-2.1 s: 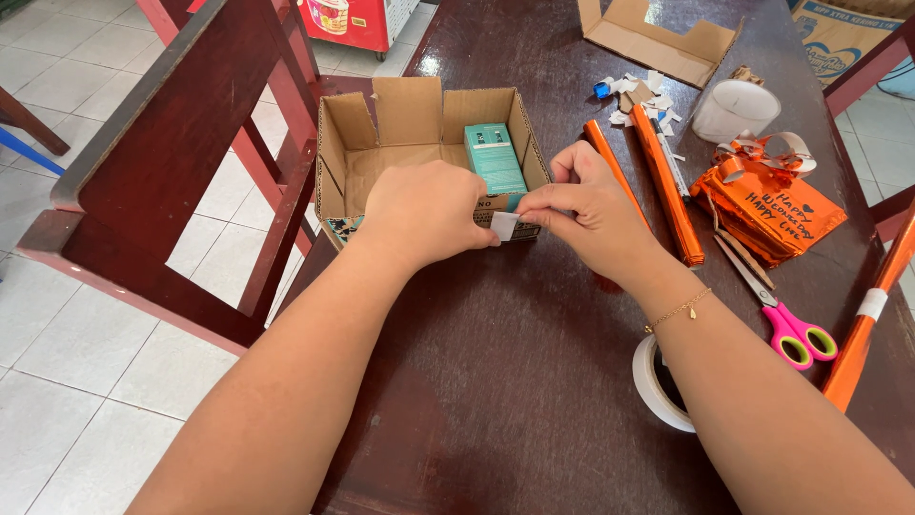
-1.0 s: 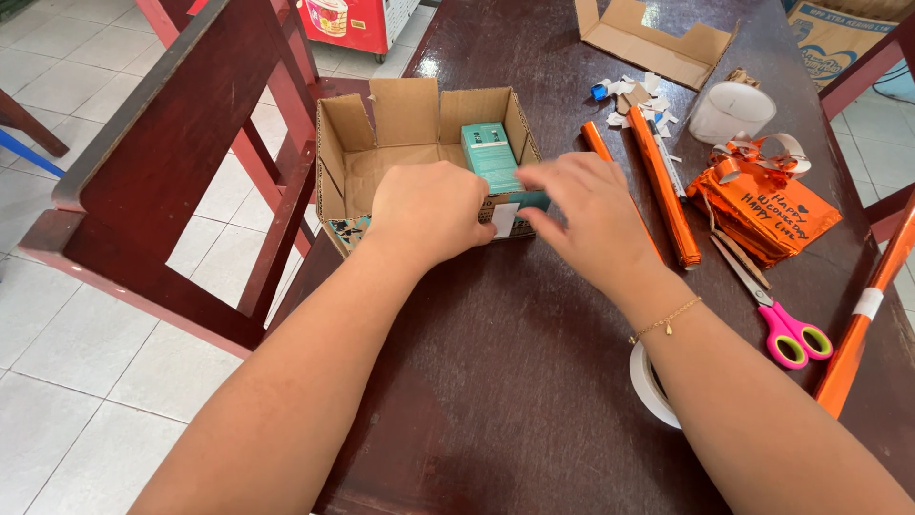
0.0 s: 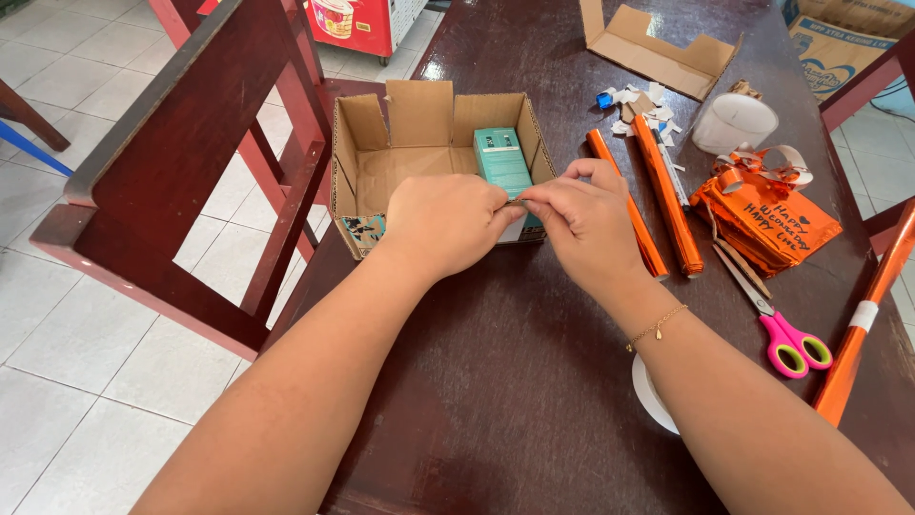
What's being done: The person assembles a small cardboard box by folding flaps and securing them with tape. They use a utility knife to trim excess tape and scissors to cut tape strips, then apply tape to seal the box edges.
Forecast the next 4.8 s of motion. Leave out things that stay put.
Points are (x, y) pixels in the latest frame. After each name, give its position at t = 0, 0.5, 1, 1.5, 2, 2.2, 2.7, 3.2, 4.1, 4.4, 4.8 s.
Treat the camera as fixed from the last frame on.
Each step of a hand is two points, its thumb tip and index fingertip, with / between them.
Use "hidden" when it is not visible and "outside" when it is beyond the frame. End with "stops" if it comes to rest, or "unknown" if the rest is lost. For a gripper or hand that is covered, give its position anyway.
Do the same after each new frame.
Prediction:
left hand: (518, 213)/(492, 222) (507, 217)/(492, 214) (507, 237)/(500, 205) (498, 216)/(508, 210) (502, 217)/(503, 212) (502, 221)/(506, 214) stops
right hand: (532, 206)/(528, 196) (531, 215)/(529, 196) (533, 214)/(530, 194) (539, 219)/(532, 200) stops

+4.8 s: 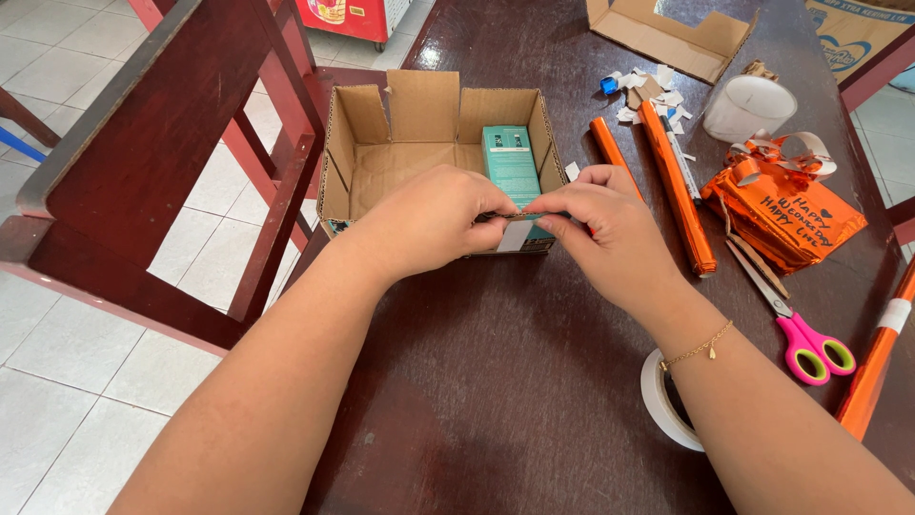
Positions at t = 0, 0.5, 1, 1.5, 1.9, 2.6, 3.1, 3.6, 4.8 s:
small open cardboard box with teal insert: (436, 164) (434, 165) (452, 173) (445, 175) (448, 175) (450, 185) (442, 188) (443, 177) (465, 152)
white tape backing strip: (515, 235) (513, 235) hidden hidden hidden hidden (534, 233) hidden (643, 218)
left hand: (500, 229)/(510, 216) (487, 231)/(509, 214) (500, 227)/(514, 223) (509, 231)/(510, 231) (527, 228)/(520, 231) (529, 228)/(545, 203) (514, 213)/(525, 203) (521, 225)/(532, 223) (468, 158)/(456, 154)
right hand: (542, 227)/(532, 211) (545, 224)/(541, 189) (535, 240)/(519, 253) (540, 228)/(521, 248) (551, 224)/(535, 246) (563, 216)/(551, 229) (566, 233)/(560, 251) (552, 227)/(551, 238) (639, 232)/(662, 249)

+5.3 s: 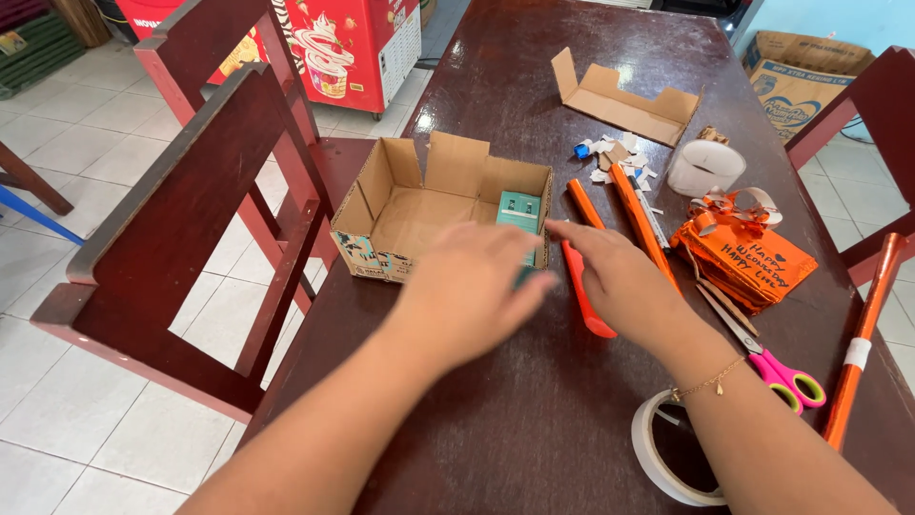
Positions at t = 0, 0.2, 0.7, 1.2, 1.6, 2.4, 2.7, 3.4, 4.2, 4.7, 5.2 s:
small open cardboard box with teal insert: (443, 217) (441, 216) (436, 224) (516, 225) (533, 221) (509, 219) (507, 215) (512, 238) (535, 279) (548, 290) (544, 286)
red-orange utility knife: (583, 290) (583, 290) (583, 290) (583, 290) (583, 290) (638, 341) (647, 345) (677, 360) stops
white tape roll: (688, 446) (688, 446) (688, 446) (688, 446) (688, 446) (688, 446) (688, 446) (660, 430) (708, 441) stops
long orange foil roll with white band: (862, 339) (862, 339) (862, 339) (862, 339) (862, 339) (862, 339) (862, 339) (862, 339) (883, 381) (775, 313) (760, 314)
left hand: (541, 282)/(528, 241) (564, 318)/(562, 252) (514, 293)/(514, 238) (497, 304)/(498, 277) (496, 276)/(488, 270) (462, 265)/(460, 262) (460, 261)/(465, 256) (463, 294)/(459, 287) (470, 337)/(456, 336) (489, 350)/(470, 352) (493, 349)/(473, 351)
right hand: (588, 261)/(553, 217) (579, 268)/(546, 223) (560, 304)/(574, 275) (567, 285)/(578, 277) (538, 274)/(523, 236) (600, 308)/(634, 300) (518, 280)/(515, 243) (625, 452)/(609, 407) (889, 409)/outside (783, 321)/(792, 291) (740, 312)/(814, 290)

